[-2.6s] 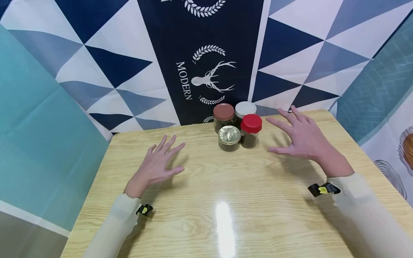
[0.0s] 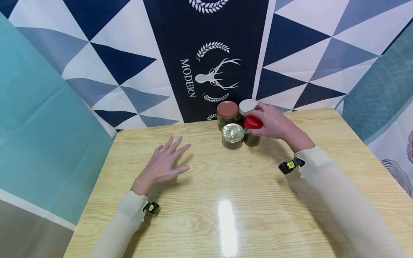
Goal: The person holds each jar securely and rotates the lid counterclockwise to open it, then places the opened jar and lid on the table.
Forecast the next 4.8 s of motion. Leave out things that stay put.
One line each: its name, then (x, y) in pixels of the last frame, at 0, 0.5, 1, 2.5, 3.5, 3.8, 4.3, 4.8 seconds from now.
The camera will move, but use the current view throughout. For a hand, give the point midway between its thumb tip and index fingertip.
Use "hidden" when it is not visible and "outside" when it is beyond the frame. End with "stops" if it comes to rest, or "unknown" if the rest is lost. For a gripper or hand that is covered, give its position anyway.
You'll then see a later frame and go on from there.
clear jar with dark contents: (252, 137) (252, 137) (251, 137) (255, 124) (248, 119) (247, 118) (246, 119) (242, 125)
bright red lid: (254, 123) (253, 123) (253, 123) (263, 112) (267, 110) (267, 109) (265, 111) (262, 119)
right hand: (253, 124) (254, 123) (254, 123) (262, 113) (268, 108) (268, 107) (266, 109) (264, 115)

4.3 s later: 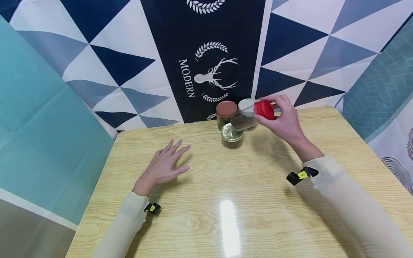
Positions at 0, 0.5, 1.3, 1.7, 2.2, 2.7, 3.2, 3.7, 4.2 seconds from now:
clear jar with dark contents: (245, 118) (241, 125) (236, 131) (234, 133) (234, 134) (233, 134) (233, 134) (232, 134) (230, 136)
bright red lid: (264, 110) (261, 117) (258, 124) (257, 127) (257, 126) (256, 127) (255, 127) (254, 128) (252, 130)
left hand: (197, 156) (198, 156) (198, 156) (199, 156) (199, 153) (202, 145) (203, 138) (211, 138) (221, 141)
right hand: (265, 108) (263, 114) (260, 122) (258, 124) (258, 125) (257, 124) (257, 125) (255, 125) (254, 128)

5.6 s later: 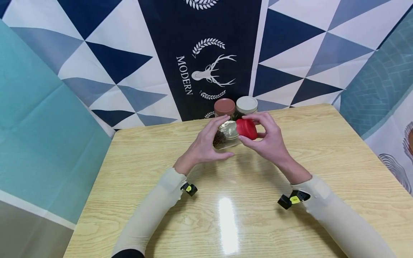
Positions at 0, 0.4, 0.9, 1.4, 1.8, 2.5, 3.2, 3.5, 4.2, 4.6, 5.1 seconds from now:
bright red lid: (247, 129) (244, 130) (240, 131) (239, 132) (239, 133) (239, 133) (237, 132) (237, 132) (237, 135) (238, 136) (238, 138)
right hand: (249, 128) (246, 128) (243, 128) (241, 130) (241, 130) (241, 131) (243, 124) (239, 126) (236, 135) (236, 136) (237, 140)

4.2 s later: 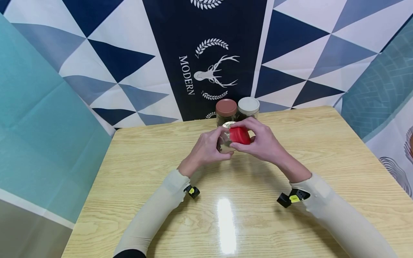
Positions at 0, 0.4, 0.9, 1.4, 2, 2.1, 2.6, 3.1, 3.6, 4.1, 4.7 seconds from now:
right hand: (238, 137) (239, 138) (240, 141) (240, 144) (243, 127) (243, 128) (239, 134) (238, 139) (239, 137) stops

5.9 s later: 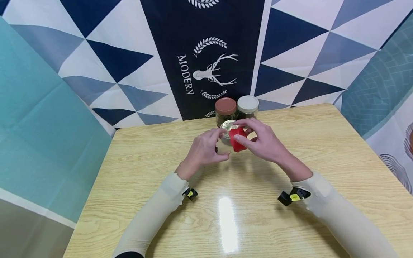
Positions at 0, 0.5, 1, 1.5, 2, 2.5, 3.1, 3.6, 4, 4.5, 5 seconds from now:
clear jar with dark contents: (223, 143) (223, 143) (222, 146) (222, 148) (223, 144) (224, 143) (223, 145) (222, 147) (222, 147) (219, 145) (210, 141)
bright red lid: (238, 139) (238, 139) (239, 142) (239, 145) (238, 140) (238, 140) (239, 142) (239, 142) (241, 142) (246, 140) (254, 138)
left hand: (234, 142) (234, 142) (236, 149) (236, 153) (234, 145) (233, 142) (237, 148) (236, 150) (235, 151) (229, 149) (220, 146)
right hand: (241, 131) (242, 134) (240, 140) (241, 147) (241, 136) (240, 137) (240, 143) (241, 145) (242, 144) (248, 141) (254, 140)

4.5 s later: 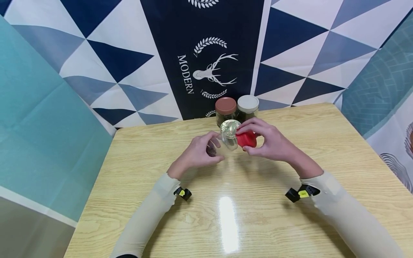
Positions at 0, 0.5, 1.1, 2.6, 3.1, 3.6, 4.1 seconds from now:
clear jar with dark contents: (219, 144) (211, 141) (202, 134) (204, 128) stops
bright red lid: (247, 139) (254, 137) (255, 138) (255, 141) (250, 147) (249, 152) (249, 158)
left hand: (229, 148) (220, 146) (216, 138) (219, 132) stops
right hand: (248, 141) (254, 139) (255, 139) (255, 142) (252, 150) (251, 155) (251, 162)

